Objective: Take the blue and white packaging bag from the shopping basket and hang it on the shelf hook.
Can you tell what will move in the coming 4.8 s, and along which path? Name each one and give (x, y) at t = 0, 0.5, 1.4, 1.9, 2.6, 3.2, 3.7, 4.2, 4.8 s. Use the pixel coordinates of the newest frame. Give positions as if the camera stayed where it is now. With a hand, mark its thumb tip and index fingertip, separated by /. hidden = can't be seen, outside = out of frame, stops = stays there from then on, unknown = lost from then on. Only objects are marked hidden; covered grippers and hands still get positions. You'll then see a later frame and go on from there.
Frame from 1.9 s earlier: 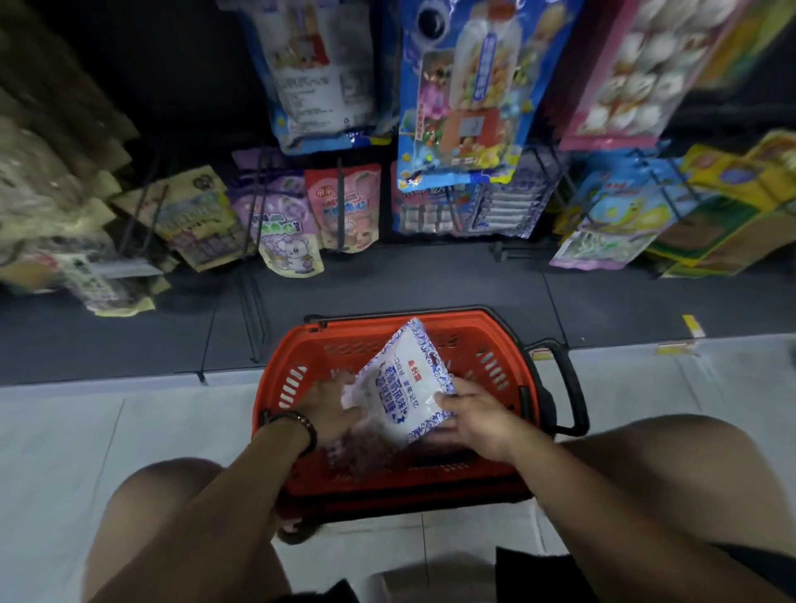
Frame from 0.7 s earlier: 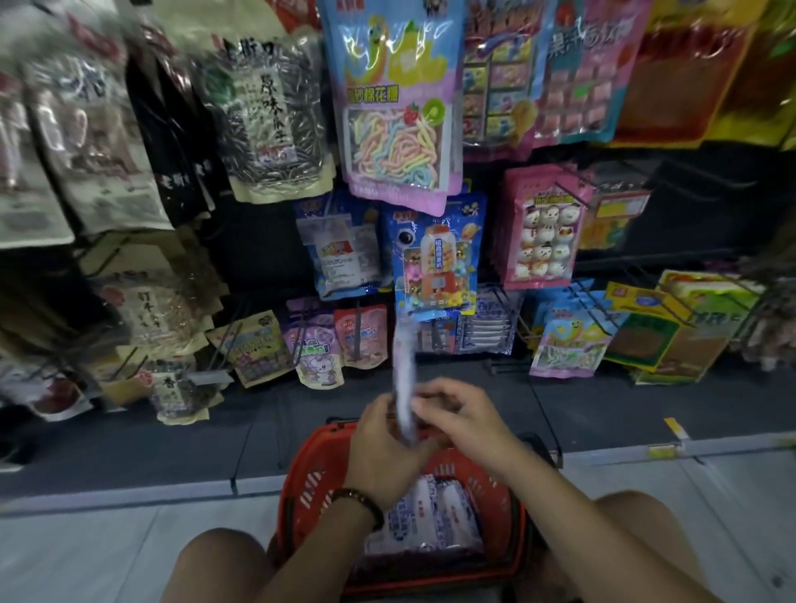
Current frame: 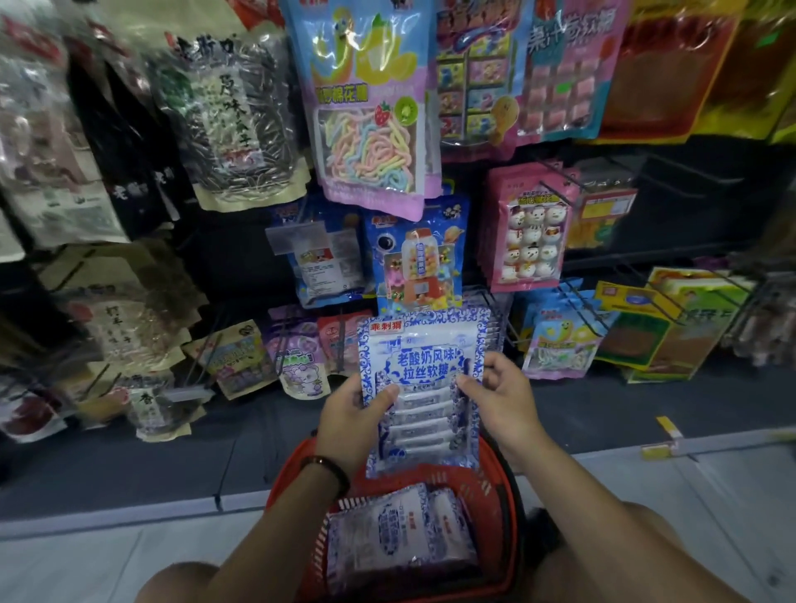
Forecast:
blue and white candy bag: (420, 390) (500, 371) (506, 378) (507, 385) (485, 339) stops
blue and white candy bag: (379, 535) (379, 535) (379, 535) (379, 535) (379, 535) (379, 535) (383, 546) (381, 543) (404, 468)
left hand: (391, 388)/(394, 381) (483, 362)/(475, 378) (487, 353)/(488, 372) (484, 349)/(484, 369) (466, 307)/(445, 329) (435, 421)/(435, 424) (356, 501)/(360, 495) (355, 498)/(351, 503) (377, 465)/(371, 434)
right hand: (455, 376)/(470, 374) (533, 363)/(543, 378) (542, 343)/(544, 361) (538, 343)/(539, 363) (493, 370)/(497, 378) (452, 418)/(454, 427) (415, 528)/(435, 529) (408, 533)/(408, 530) (437, 437)/(420, 426)

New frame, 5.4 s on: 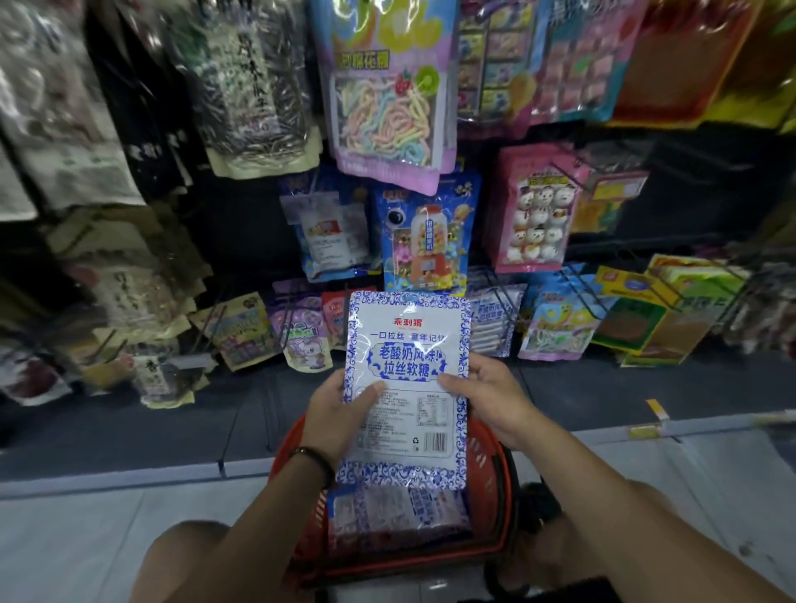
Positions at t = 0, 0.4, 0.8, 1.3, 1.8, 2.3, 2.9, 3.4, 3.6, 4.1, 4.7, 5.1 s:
blue and white candy bag: (405, 389) (409, 363) (415, 385) (440, 362) (484, 364) (498, 365) (493, 345) (493, 331) stops
blue and white candy bag: (398, 516) (398, 516) (398, 516) (398, 516) (398, 516) (398, 516) (398, 516) (398, 516) (398, 516) (412, 518) (401, 520) (409, 492)
left hand: (379, 386)/(377, 372) (447, 419)/(410, 383) (390, 389)/(393, 371) (417, 360)/(412, 362) (468, 353)/(466, 359) (486, 337)/(489, 350) (479, 315)/(471, 328) (470, 320)/(466, 328) (464, 367)/(465, 367) (384, 466)/(391, 462) (387, 456)/(388, 452) (386, 453)/(385, 440)
right hand: (435, 382)/(435, 366) (410, 376)/(420, 371) (453, 350)/(474, 339) (485, 349)/(498, 351) (521, 348)/(536, 366) (539, 319)/(537, 338) (527, 331)/(532, 338) (492, 370)/(498, 382) (476, 384)/(482, 396) (434, 473)/(443, 475) (430, 507)/(441, 507) (426, 471)/(421, 467)

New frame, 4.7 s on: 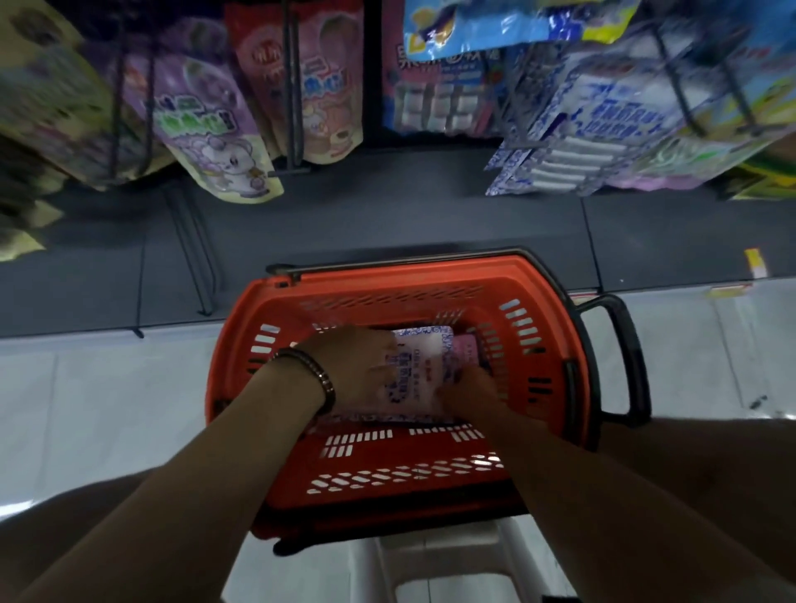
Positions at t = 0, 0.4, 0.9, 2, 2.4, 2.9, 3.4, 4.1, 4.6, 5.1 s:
blue and white candy bag: (396, 377) (410, 360) (427, 335) (414, 242) (455, 260) (542, 181) (590, 207) (589, 205) (581, 169) (590, 151)
left hand: (394, 368)/(392, 353) (396, 382)/(391, 346) (404, 437)/(401, 401) unknown
right hand: (442, 391)/(453, 384) (451, 377)/(440, 367) (552, 359)/(511, 359) (613, 499)/(534, 488) (753, 281)/(746, 182) outside (731, 203)/(740, 203) (735, 155)/(748, 146) (670, 176)/(655, 171) (600, 232)/(599, 244)

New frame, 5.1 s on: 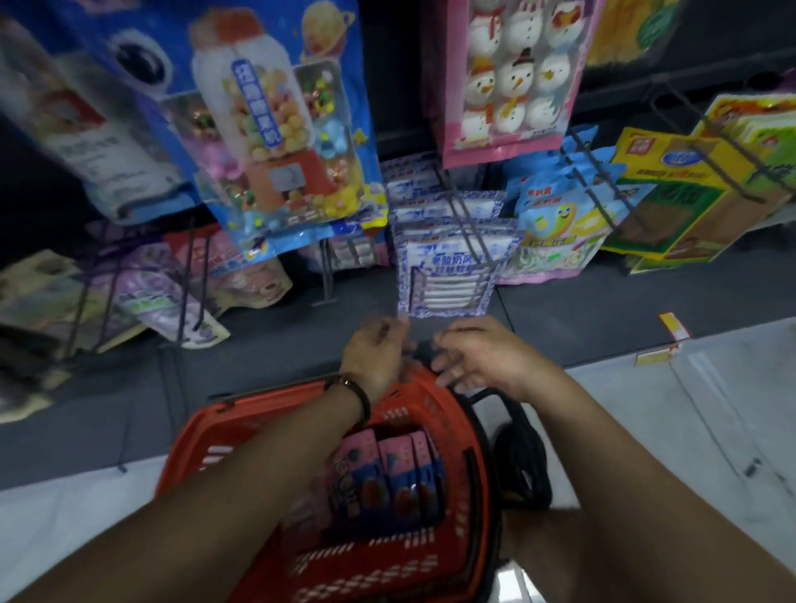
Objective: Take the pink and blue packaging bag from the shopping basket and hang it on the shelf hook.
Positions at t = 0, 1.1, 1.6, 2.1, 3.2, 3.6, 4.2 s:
pink and blue candy bag: (342, 487) (338, 489) (339, 471) (317, 450) (301, 423) (332, 374) (350, 331)
left hand: (411, 313)/(407, 336) (270, 460)/(267, 459) (258, 496)/(260, 470) (206, 504)/(184, 496) (200, 497)/(207, 463) (253, 421)/(255, 422) (298, 319)/(311, 338)
right hand: (434, 341)/(437, 350) (360, 483)/(369, 499) (319, 492)/(322, 487) (292, 478)/(304, 460) (299, 429)/(369, 350) (366, 376)/(361, 384) (371, 300)/(373, 307)

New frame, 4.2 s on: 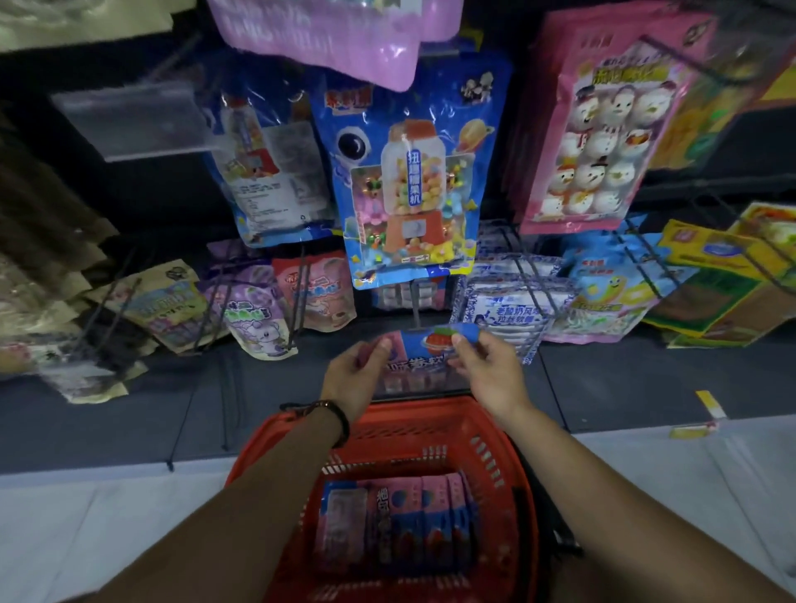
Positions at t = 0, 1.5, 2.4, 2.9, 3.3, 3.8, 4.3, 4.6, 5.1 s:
pink and blue candy bag: (419, 361) (406, 323) stops
pink and blue candy bag: (371, 525) (371, 525) (365, 520) (364, 504) (384, 475) (388, 444) (386, 428) (396, 440) (422, 372)
left hand: (388, 341)/(391, 360) (369, 355)/(363, 357) (346, 477)/(341, 479) (324, 502)/(320, 479) (327, 478)/(331, 463) (325, 445)/(324, 436) (379, 469)/(380, 468) (358, 454)/(361, 422) (363, 381)/(367, 381)
right hand: (453, 333)/(448, 340) (411, 428)/(419, 441) (389, 539)/(396, 542) (376, 509)/(369, 501) (394, 458)/(396, 461) (435, 441)/(436, 430) (362, 462)/(364, 460) (459, 394)/(479, 375) (468, 370)/(459, 362)

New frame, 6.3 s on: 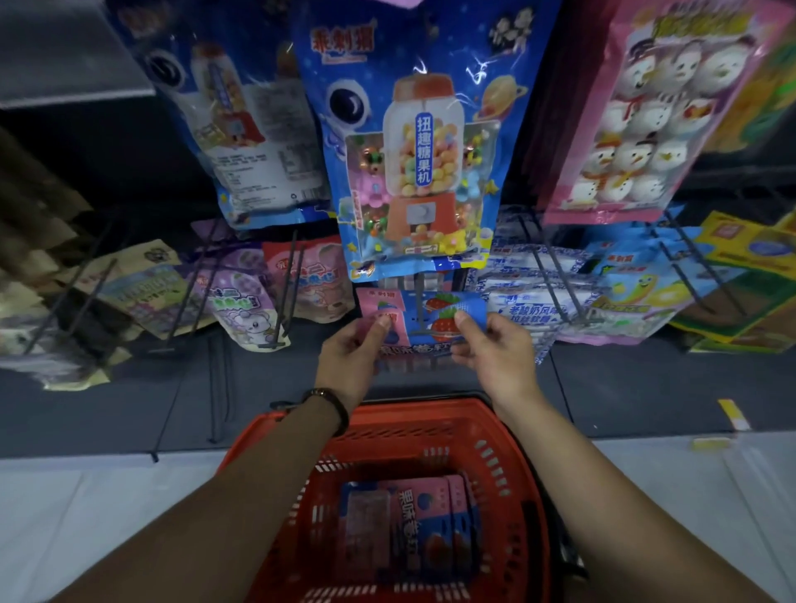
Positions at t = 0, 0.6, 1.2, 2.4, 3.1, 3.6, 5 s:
pink and blue candy bag: (398, 528) (398, 528) (398, 532) (403, 505) (393, 441) (373, 429) (423, 355)
left hand: (384, 319)/(396, 326) (383, 300)/(382, 316) (349, 498)/(348, 499) (338, 519)/(343, 474) (305, 464)/(311, 440) (359, 525)/(363, 489) (383, 338)/(395, 342)
right hand: (458, 315)/(462, 333) (457, 336)/(464, 333) (427, 503)/(443, 510) (407, 506)/(400, 515) (446, 469)/(438, 451) (349, 516)/(339, 511) (469, 335)/(481, 363)

